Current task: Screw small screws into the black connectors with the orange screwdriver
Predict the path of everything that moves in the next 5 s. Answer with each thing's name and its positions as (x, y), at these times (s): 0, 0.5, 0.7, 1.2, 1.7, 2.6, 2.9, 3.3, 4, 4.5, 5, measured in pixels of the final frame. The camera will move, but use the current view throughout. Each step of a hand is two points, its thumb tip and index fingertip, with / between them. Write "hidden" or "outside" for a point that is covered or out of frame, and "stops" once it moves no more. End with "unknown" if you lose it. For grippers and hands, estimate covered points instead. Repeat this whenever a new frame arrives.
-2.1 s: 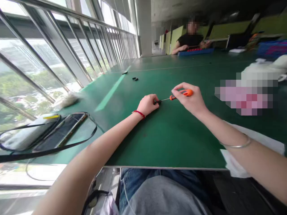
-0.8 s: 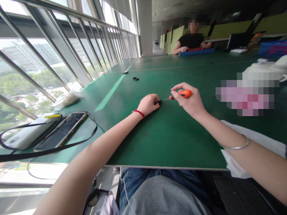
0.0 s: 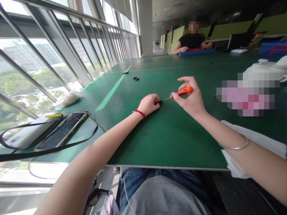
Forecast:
orange and black screwdriver: (180, 93) (181, 91) (182, 95) (179, 89) (182, 96) (182, 94) (178, 97) (177, 98) (177, 98) (177, 94) (176, 95)
right hand: (172, 95)/(176, 85) (173, 93)/(175, 88) (173, 91)/(176, 88) (174, 94)/(177, 84) (173, 92)/(175, 92) (175, 93)/(176, 98) (172, 97)/(173, 100) (171, 98)/(172, 101) (171, 97)/(172, 101) (170, 98)/(173, 91) (170, 97)/(174, 88)

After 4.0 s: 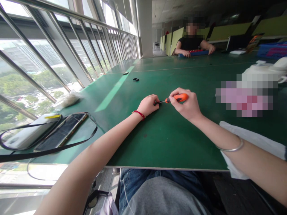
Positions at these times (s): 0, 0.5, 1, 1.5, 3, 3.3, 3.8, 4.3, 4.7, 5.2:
orange and black screwdriver: (176, 99) (176, 95) (175, 96) (177, 100) (171, 106) (172, 105) (190, 105) stops
left hand: (157, 105)/(158, 104) (157, 105)/(158, 104) (157, 105)/(158, 104) (157, 105)/(158, 104) (156, 100)/(154, 99) (158, 104)/(157, 103) (157, 107)/(158, 105) (161, 105)/(162, 102) (164, 104)/(162, 102) (153, 107)/(155, 107)
right hand: (171, 98)/(172, 101) (169, 98)/(173, 91) (170, 97)/(174, 89) (169, 97)/(171, 102) (164, 113)/(165, 105) (166, 111)/(167, 105) (166, 111)/(165, 104) (165, 105)/(164, 103) (165, 104)/(163, 103) (167, 107)/(165, 107)

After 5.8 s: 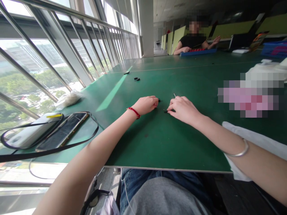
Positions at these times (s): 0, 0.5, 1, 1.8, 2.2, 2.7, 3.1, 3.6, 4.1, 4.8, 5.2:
black connector: (159, 100) hidden hidden (164, 102) (164, 103) (164, 104) (164, 104) (164, 104) (160, 101) (159, 101) (161, 105)
left hand: (155, 106)/(156, 107) (157, 105)/(157, 106) (157, 107)/(156, 110) (162, 102)/(161, 103) (162, 102)/(163, 104) (162, 104)/(163, 105) (162, 106)/(163, 107) (162, 103)/(164, 105) (159, 104)/(159, 103) (156, 106)/(157, 106) (160, 108)/(161, 107)
right hand: (169, 111)/(168, 113) (168, 110)/(168, 111) (169, 107)/(168, 107) (167, 105)/(165, 103) (168, 104)/(167, 104) (168, 105)/(167, 105) (168, 105)/(167, 106) (168, 104)/(167, 106) (166, 108)/(166, 106) (166, 109)/(165, 111) (167, 104)/(165, 107)

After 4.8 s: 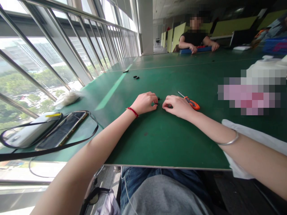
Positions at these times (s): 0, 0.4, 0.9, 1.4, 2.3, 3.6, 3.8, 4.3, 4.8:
orange and black screwdriver: (191, 102) (191, 102) (191, 102) (191, 102) (188, 99) (179, 89) stops
black connector: (158, 99) (161, 104) (162, 104) (162, 102) (157, 98) stops
left hand: (155, 105)/(156, 104) (160, 106)/(160, 105) (161, 106)/(161, 105) (162, 104)/(161, 104) (157, 97)/(156, 97) (158, 100)/(158, 99) stops
right hand: (165, 107)/(164, 110) (166, 103)/(164, 105) (166, 102)/(165, 105) (167, 102)/(165, 103) (178, 104)/(187, 101) (176, 88)/(178, 88) (177, 89)/(178, 89) (176, 90)/(178, 90) (175, 92)/(180, 82)

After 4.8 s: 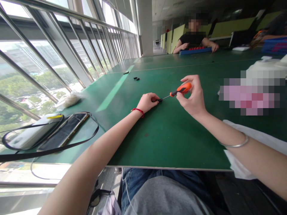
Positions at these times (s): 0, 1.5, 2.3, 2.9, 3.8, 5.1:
orange and black screwdriver: (180, 90) (178, 97) (173, 85) (173, 86) (176, 87) (176, 90)
black connector: (159, 100) (159, 100) (156, 94) stops
left hand: (158, 102)/(160, 101) (158, 102)/(160, 101) (156, 95)/(158, 95) stops
right hand: (175, 93)/(180, 83) (170, 94)/(172, 93) (169, 92)/(173, 83) (170, 92)/(172, 81) (171, 92)/(173, 83) (170, 92)/(171, 88)

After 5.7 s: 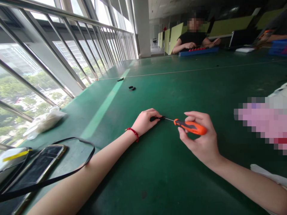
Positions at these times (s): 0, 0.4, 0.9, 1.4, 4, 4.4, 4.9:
orange and black screwdriver: (188, 126) (188, 132) (188, 126) (188, 127) hidden (196, 126) (193, 129)

